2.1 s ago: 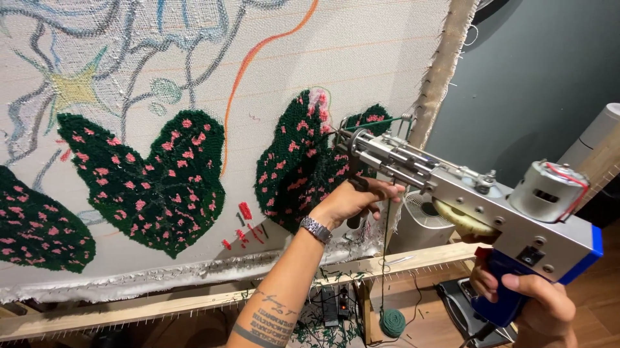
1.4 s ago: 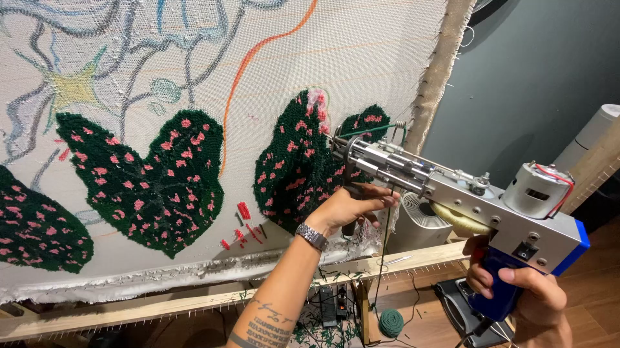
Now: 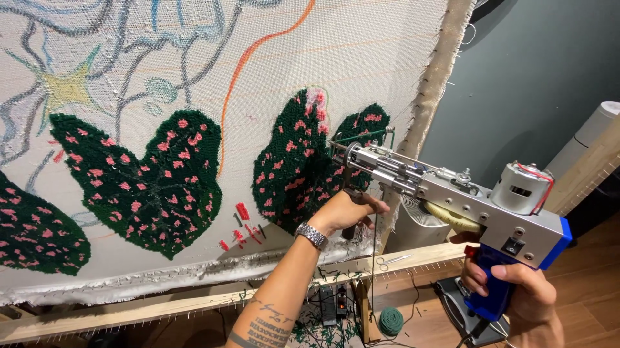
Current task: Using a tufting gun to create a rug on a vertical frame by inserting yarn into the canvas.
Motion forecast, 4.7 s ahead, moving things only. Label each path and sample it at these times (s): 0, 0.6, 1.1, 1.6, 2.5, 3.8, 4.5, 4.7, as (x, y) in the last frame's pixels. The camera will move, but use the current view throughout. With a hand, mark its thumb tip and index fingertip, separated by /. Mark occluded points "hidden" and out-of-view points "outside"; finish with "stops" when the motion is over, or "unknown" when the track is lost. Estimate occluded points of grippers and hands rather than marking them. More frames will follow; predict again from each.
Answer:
silver and blue tufting gun: (465, 206) (456, 204) (435, 203) (432, 201) (453, 207) (456, 211) (442, 205) (429, 203)
left hand: (375, 207)/(387, 208) (369, 211)/(370, 213) (368, 192)/(373, 193) (370, 186)/(368, 189) (382, 192)/(380, 189) (380, 212)/(377, 216) (378, 204)/(377, 207) (374, 193)/(374, 195)
right hand: (504, 270)/(471, 240) (491, 266)/(464, 241) (455, 263)/(434, 236) (456, 263)/(434, 245) (485, 275)/(462, 247) (489, 274)/(467, 242) (470, 269)/(455, 240) (455, 264)/(439, 241)

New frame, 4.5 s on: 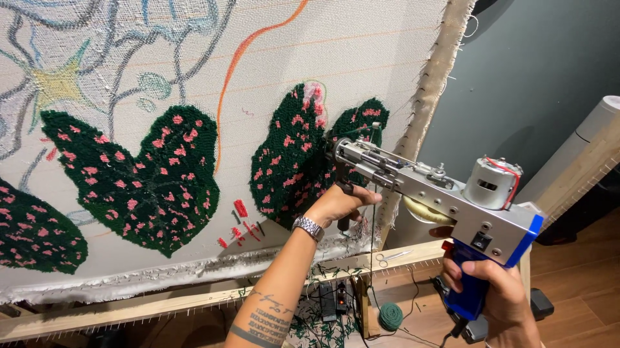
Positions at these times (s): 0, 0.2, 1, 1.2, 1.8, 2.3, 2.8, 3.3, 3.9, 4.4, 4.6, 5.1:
silver and blue tufting gun: (442, 201) (428, 199) (431, 196) (433, 194) (436, 190) (444, 191) (490, 204) (482, 207) (475, 208) (468, 206) (466, 209) (473, 206)
left hand: (377, 200)/(376, 203) (373, 189)/(373, 191) (373, 183)/(370, 179) (373, 183)/(373, 180) (373, 178)/(374, 174) (377, 179)/(378, 173) (325, 157)/(333, 159) (322, 141)/(314, 137) (315, 157)/(311, 159) (378, 206)/(388, 190) (379, 208)/(387, 197) (375, 202)/(395, 197)
right hand: (470, 265)/(454, 236) (454, 260)/(439, 237) (455, 256)/(438, 237) (456, 256)/(436, 236) (460, 255)/(435, 230) (472, 258)/(446, 232) (528, 278)/(497, 242) (520, 282)/(492, 242) (514, 282)/(487, 247) (507, 270)/(470, 245) (503, 270)/(470, 239) (510, 271)/(477, 249)

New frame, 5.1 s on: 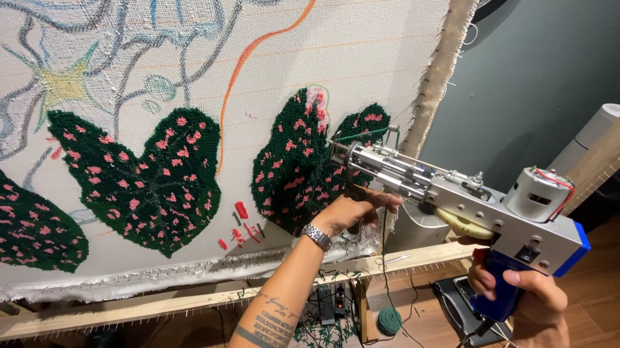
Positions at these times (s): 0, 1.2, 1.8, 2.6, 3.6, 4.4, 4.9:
silver and blue tufting gun: (477, 211) (464, 200) (437, 193) (444, 190) (501, 197) (493, 206) (486, 204)
left hand: (378, 205)/(397, 200) (390, 199)/(387, 202) (369, 178)/(368, 173) (371, 176)/(372, 170) (398, 187)/(415, 185) (391, 197)/(406, 193) (389, 196)/(405, 197)
right hand: (513, 276)/(480, 254) (499, 263)/(473, 233) (464, 258)/(447, 233) (472, 255)/(453, 223) (538, 271)/(496, 246) (532, 271)/(499, 231) (527, 267)/(492, 233)

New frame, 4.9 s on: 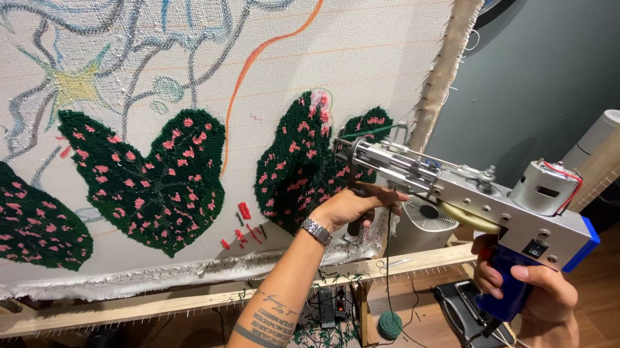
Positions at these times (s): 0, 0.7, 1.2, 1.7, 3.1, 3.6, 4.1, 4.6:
silver and blue tufting gun: (484, 206) (470, 198) (466, 197) (444, 194) (452, 187) (487, 202) (478, 193) (313, 238)
green yarn strand: (388, 246) (388, 246) (388, 246) (388, 246) (388, 246) (388, 246) (388, 246) (327, 267)
left hand: (390, 198)/(405, 199) (387, 202)/(389, 206) (391, 200)/(385, 208) (380, 180)/(382, 188) (379, 171)/(379, 170) (392, 187)/(404, 189) (363, 194)/(382, 189) (256, 256)/(263, 257)
right hand: (524, 268)/(491, 235) (511, 262)/(483, 231) (504, 260)/(478, 229) (473, 255)/(457, 231) (479, 253)/(456, 225) (528, 274)/(498, 239) (538, 257)/(497, 227) (351, 156)/(354, 153)

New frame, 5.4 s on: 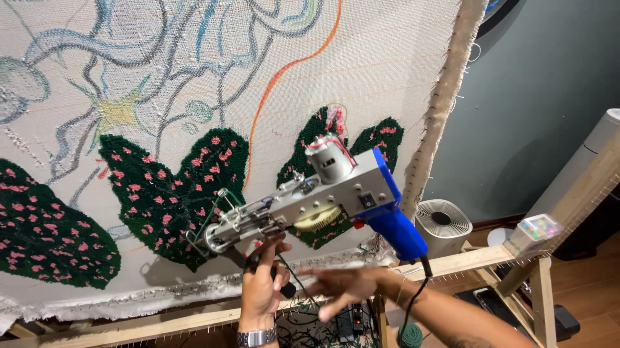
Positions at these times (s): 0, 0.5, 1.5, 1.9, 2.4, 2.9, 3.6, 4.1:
silver and blue tufting gun: (315, 203) (176, 227) (218, 256) (206, 258) (340, 187) (428, 183) (485, 190) (486, 191)
green yarn strand: (298, 282) (384, 289) (394, 260) (408, 220) stops
left hand: (268, 246)/(277, 237) (153, 292)/(171, 282) (163, 300)/(178, 294) (159, 300)/(181, 301) (275, 228)/(285, 229) (353, 208)/(358, 210) (401, 196)/(404, 197) (402, 195)/(402, 205)
right hand: (325, 312)/(305, 283) (471, 300)/(482, 301) unknown

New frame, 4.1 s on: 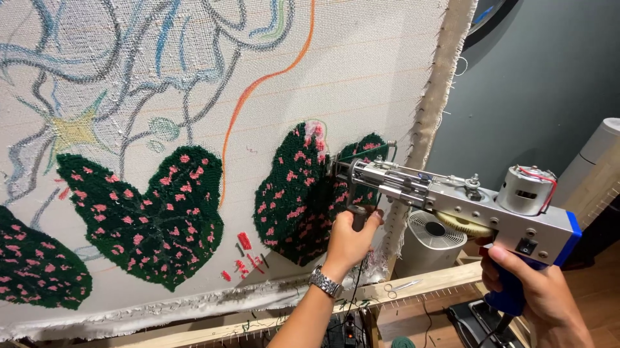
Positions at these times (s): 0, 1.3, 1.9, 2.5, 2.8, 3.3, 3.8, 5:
silver and blue tufting gun: (471, 211) (448, 212) (448, 206) (463, 206) (494, 211) (524, 215) (523, 215) (480, 233)
left hand: (379, 215)/(380, 225) (358, 206)/(350, 223) (359, 198)/(354, 211) (366, 198)/(370, 199) (393, 211)/(406, 202) (405, 204)/(413, 202) (328, 163)/(337, 162) (387, 223)/(392, 210)
right hand: (495, 249)/(493, 246) (460, 254)/(461, 250) (464, 249)/(463, 245) (480, 249)/(478, 244) (519, 258)/(513, 254) (544, 262)/(523, 257) (546, 268)/(516, 251) (490, 277)/(471, 265)

